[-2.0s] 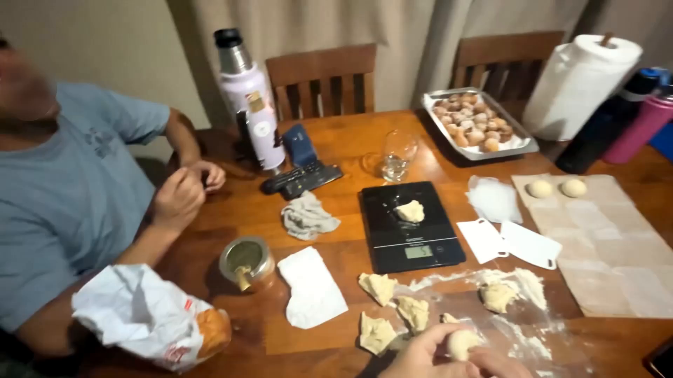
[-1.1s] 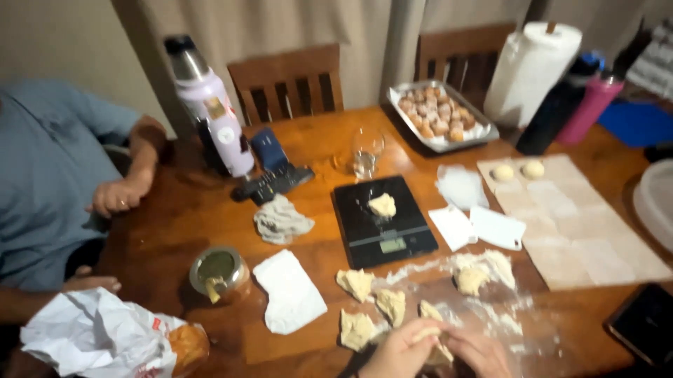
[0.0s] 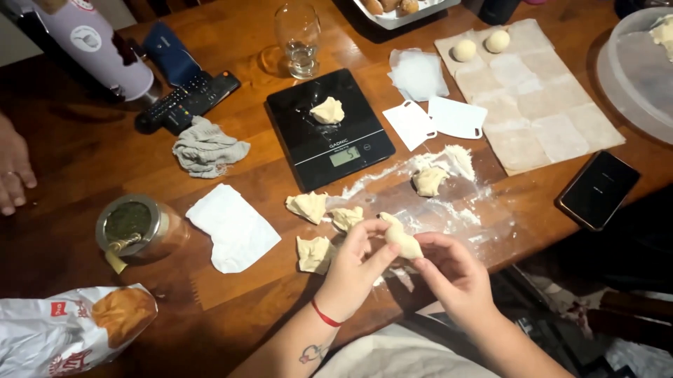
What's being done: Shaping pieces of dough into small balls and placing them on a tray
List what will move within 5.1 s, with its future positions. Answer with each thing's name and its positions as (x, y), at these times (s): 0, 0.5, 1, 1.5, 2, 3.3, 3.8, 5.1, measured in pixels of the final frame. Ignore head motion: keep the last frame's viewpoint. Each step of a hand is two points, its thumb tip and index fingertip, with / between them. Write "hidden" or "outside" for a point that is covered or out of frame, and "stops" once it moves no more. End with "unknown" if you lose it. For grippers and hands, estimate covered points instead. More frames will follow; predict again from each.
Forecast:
pale dough ball: (401, 237) (392, 258) (397, 262) (392, 262) (380, 261) (396, 267) hidden (460, 243)
left hand: (395, 247)/(390, 229) (394, 248)/(411, 236) (393, 246)/(407, 246) (392, 244)/(404, 254) (379, 236)/(399, 254) (403, 287)/(413, 225) (392, 246)/(394, 246) (391, 213)/(386, 219)
right hand: (418, 264)/(419, 241) (396, 288)/(403, 248) (402, 282)/(411, 246) (397, 279)/(411, 250) (404, 270)/(420, 239) (415, 265)/(394, 260) (437, 260)/(433, 232) (462, 254)/(459, 222)

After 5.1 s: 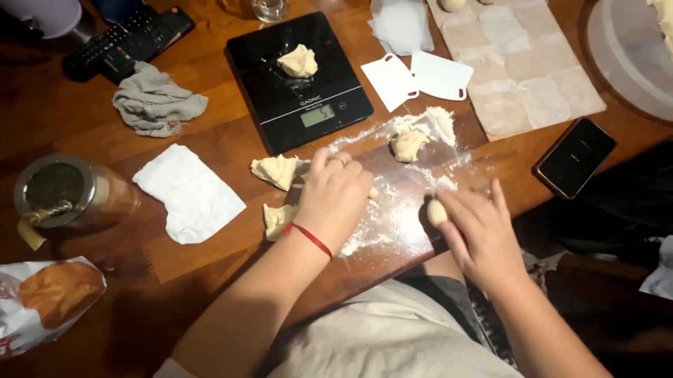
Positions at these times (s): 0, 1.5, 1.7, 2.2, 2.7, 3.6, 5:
pale dough ball: (436, 213) (391, 205) (420, 207) (400, 191) (381, 188) (405, 198) (484, 59)
small dough scrap: (372, 192) (374, 155) stops
left hand: (367, 182)/(361, 188) (333, 206)/(339, 197) (320, 216)/(326, 208) (320, 218)/(327, 211) (319, 217)/(326, 213) (328, 221)/(334, 219) unknown
right hand: (437, 225)/(437, 192) (384, 202)/(377, 169) (436, 215)/(428, 191) (410, 196)/(407, 175) (379, 203)/(381, 174) (409, 208)/(399, 181) (475, 82)/(479, 48)

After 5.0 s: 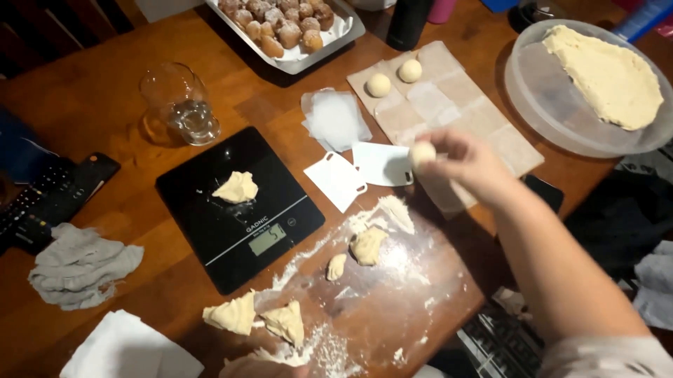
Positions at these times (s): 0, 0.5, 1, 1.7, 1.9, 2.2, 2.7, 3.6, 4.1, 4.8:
pale dough ball: (423, 155) (398, 115) (401, 117) stops
pale dough piece: (367, 246) (367, 246) (367, 246) (382, 240) (373, 323) (421, 262) (382, 332) (353, 347) (353, 350) (340, 361)
right hand: (421, 180)/(416, 144) (399, 123)/(400, 105) (372, 143)/(373, 120) (375, 261)/(370, 241) (377, 347)/(361, 312) (421, 276)/(425, 250) (395, 352)/(382, 322) (366, 364)/(362, 335) outside/(369, 357) outside/(356, 372)

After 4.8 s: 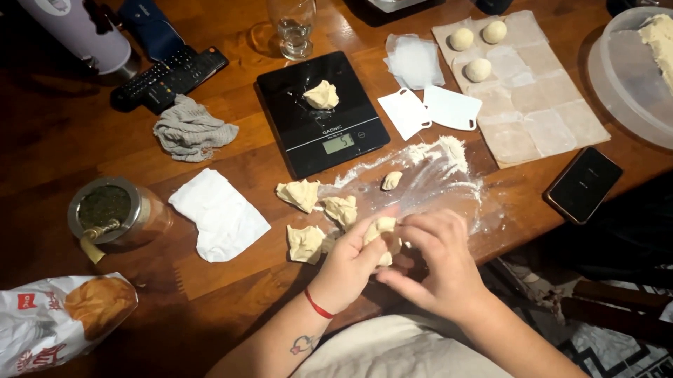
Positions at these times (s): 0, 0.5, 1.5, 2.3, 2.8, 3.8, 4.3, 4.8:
pale dough piece: (382, 237) (389, 241) (396, 238) (382, 242) (384, 246) (381, 245) (389, 245) (402, 237)
left hand: (385, 241)/(396, 209) (388, 238)/(402, 226) (389, 242)/(395, 230) (385, 239)/(399, 229) (386, 242)/(400, 229) (380, 236)/(395, 226) (388, 238)/(401, 231) (396, 249)/(380, 228)
right hand: (379, 279)/(400, 231) (383, 262)/(410, 232) (416, 243)/(408, 225) (385, 274)/(405, 236) (387, 268)/(403, 229) (385, 273)/(401, 236) (392, 262)/(410, 232) (419, 246)/(424, 232)

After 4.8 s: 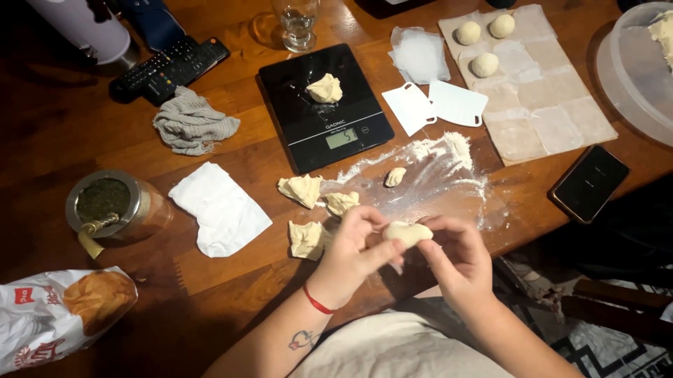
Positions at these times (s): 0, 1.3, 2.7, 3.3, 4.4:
pale dough piece: (407, 234) (384, 248) (384, 247) (395, 279) hidden
left hand: (401, 246)/(385, 225) (382, 224)/(403, 225) (361, 266)/(381, 189) (393, 269)/(420, 238) (386, 232)/(386, 231)
right hand: (425, 244)/(429, 229) (396, 259)/(398, 242) (394, 253)/(378, 238) (401, 259)/(380, 261) (365, 271)/(359, 245)

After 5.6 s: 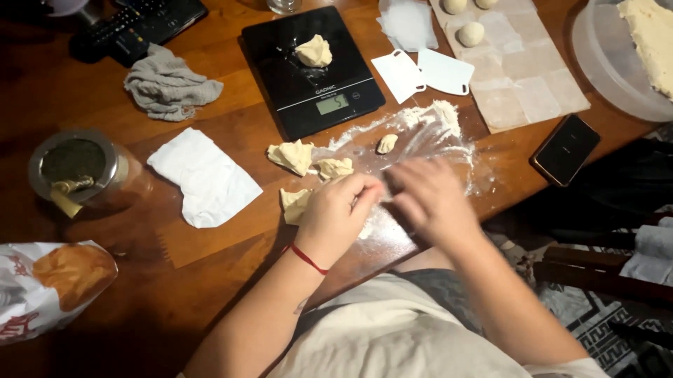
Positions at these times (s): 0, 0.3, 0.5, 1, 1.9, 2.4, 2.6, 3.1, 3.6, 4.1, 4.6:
pale dough piece: hidden hidden hidden hidden hidden (471, 170) (469, 172) (458, 166) (501, 55) (491, 62) hidden
left hand: (376, 190)/(380, 190) (366, 192)/(387, 190) (374, 193)/(388, 189) (388, 198)/(390, 192) (401, 207)/(401, 208) (411, 211)/(412, 210) (412, 210)/(411, 209) (405, 210)/(404, 208) (386, 223)/(387, 214) (388, 219)/(388, 213) (401, 207)/(401, 207)
right hand: (392, 198)/(388, 172) (435, 232)/(425, 210) (391, 227)/(383, 200) (391, 203)/(388, 170) (422, 176)/(421, 146) (479, 187)/(478, 154) (472, 193)/(477, 164) (460, 186)/(451, 151) (500, 60)/(499, 44) (499, 73)/(481, 54) (444, 77)/(441, 59)

